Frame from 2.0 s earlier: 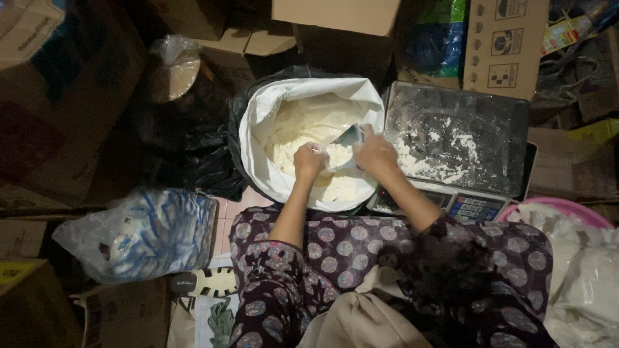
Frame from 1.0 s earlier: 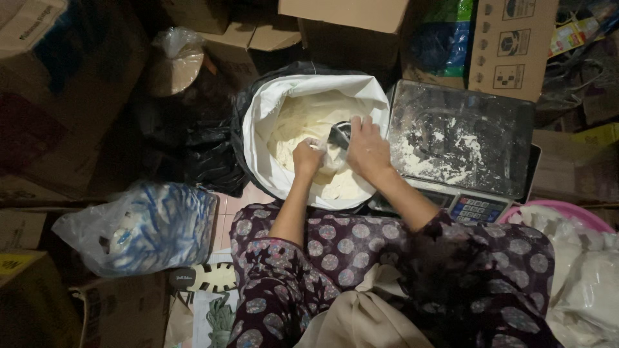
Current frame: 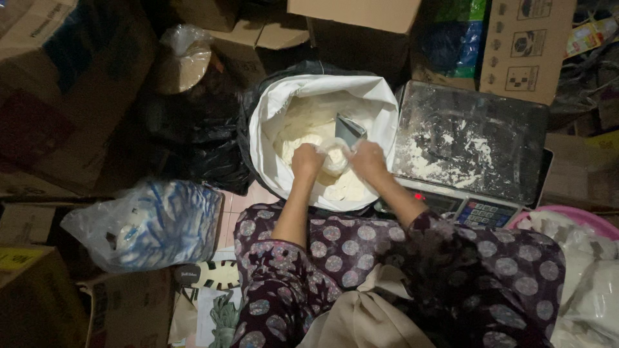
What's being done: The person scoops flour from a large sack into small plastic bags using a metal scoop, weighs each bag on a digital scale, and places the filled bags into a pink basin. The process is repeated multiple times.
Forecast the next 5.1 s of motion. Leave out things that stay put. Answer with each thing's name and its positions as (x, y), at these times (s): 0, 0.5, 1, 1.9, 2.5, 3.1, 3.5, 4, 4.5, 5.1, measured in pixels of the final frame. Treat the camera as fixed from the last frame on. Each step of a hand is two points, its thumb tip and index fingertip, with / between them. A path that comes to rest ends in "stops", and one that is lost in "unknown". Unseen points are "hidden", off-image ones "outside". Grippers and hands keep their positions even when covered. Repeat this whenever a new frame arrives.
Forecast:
small clear plastic bag of flour: (335, 158) (337, 160) (338, 159) (344, 153) (444, 134) (464, 128) (460, 129) (455, 116) (451, 115) (448, 104)
left hand: (323, 153)/(317, 153) (325, 155)/(318, 154) (333, 154)/(319, 153) (331, 139)/(320, 147) (431, 114)/(423, 127) (454, 110)/(445, 121) (455, 114)/(445, 117) (450, 95)/(449, 95) (442, 110)/(437, 87) (438, 122)/(430, 110)
right hand: (343, 150)/(354, 154) (349, 156)/(359, 159) (345, 155)/(355, 163) (361, 144)/(364, 149) (479, 106)/(477, 111) (498, 106)/(496, 109) (487, 111)/(485, 107) (490, 91)/(490, 82) (486, 93)/(485, 83) (481, 104)/(485, 93)

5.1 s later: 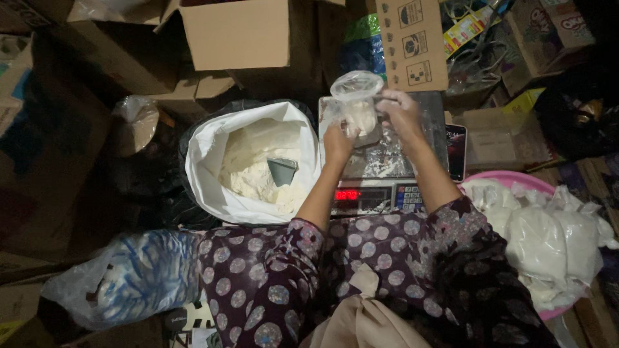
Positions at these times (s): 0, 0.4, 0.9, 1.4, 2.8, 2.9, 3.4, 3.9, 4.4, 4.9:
small clear plastic bag of flour: (359, 112) (359, 112) (359, 112) (364, 118) (297, 157) (295, 160) (289, 172) (285, 174) (287, 180) (292, 182)
left hand: (358, 129)/(349, 120) (351, 133)/(340, 117) (350, 131)/(334, 109) (360, 138)/(349, 123) (311, 177)/(305, 158) (305, 177)/(302, 164) (288, 172)/(289, 169) (279, 170)/(272, 168) (273, 170)/(272, 166) (275, 170)/(278, 169)
right hand: (380, 106)/(384, 96) (375, 114)/(377, 105) (377, 117)/(379, 98) (370, 134)/(376, 110) (305, 143)/(301, 142) (298, 145)/(297, 146) (288, 154)/(286, 153) (279, 166)/(279, 161) (275, 162)/(279, 162) (277, 161)/(289, 160)

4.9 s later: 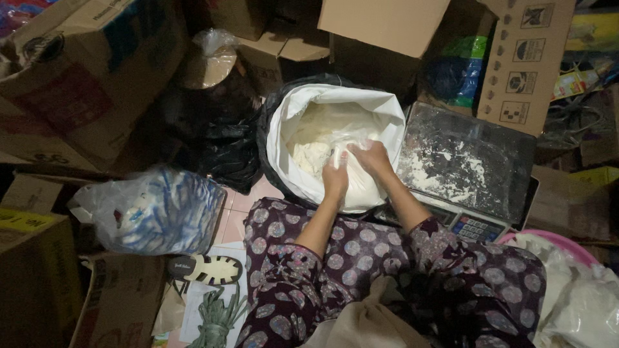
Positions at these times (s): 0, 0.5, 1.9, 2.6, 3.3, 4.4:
small clear plastic bag of flour: (355, 171) (353, 172) (348, 151) (352, 154) (352, 148) (441, 143)
left hand: (345, 153)/(343, 153) (341, 152)/(343, 157) (342, 152)/(342, 142) (351, 146)/(342, 150) (344, 124)/(340, 126) (428, 106)/(432, 91)
right hand: (350, 146)/(359, 148) (351, 145)/(353, 148) (363, 139)/(360, 147) (366, 142)/(358, 138) (364, 140)/(367, 143) (476, 119)/(475, 120)

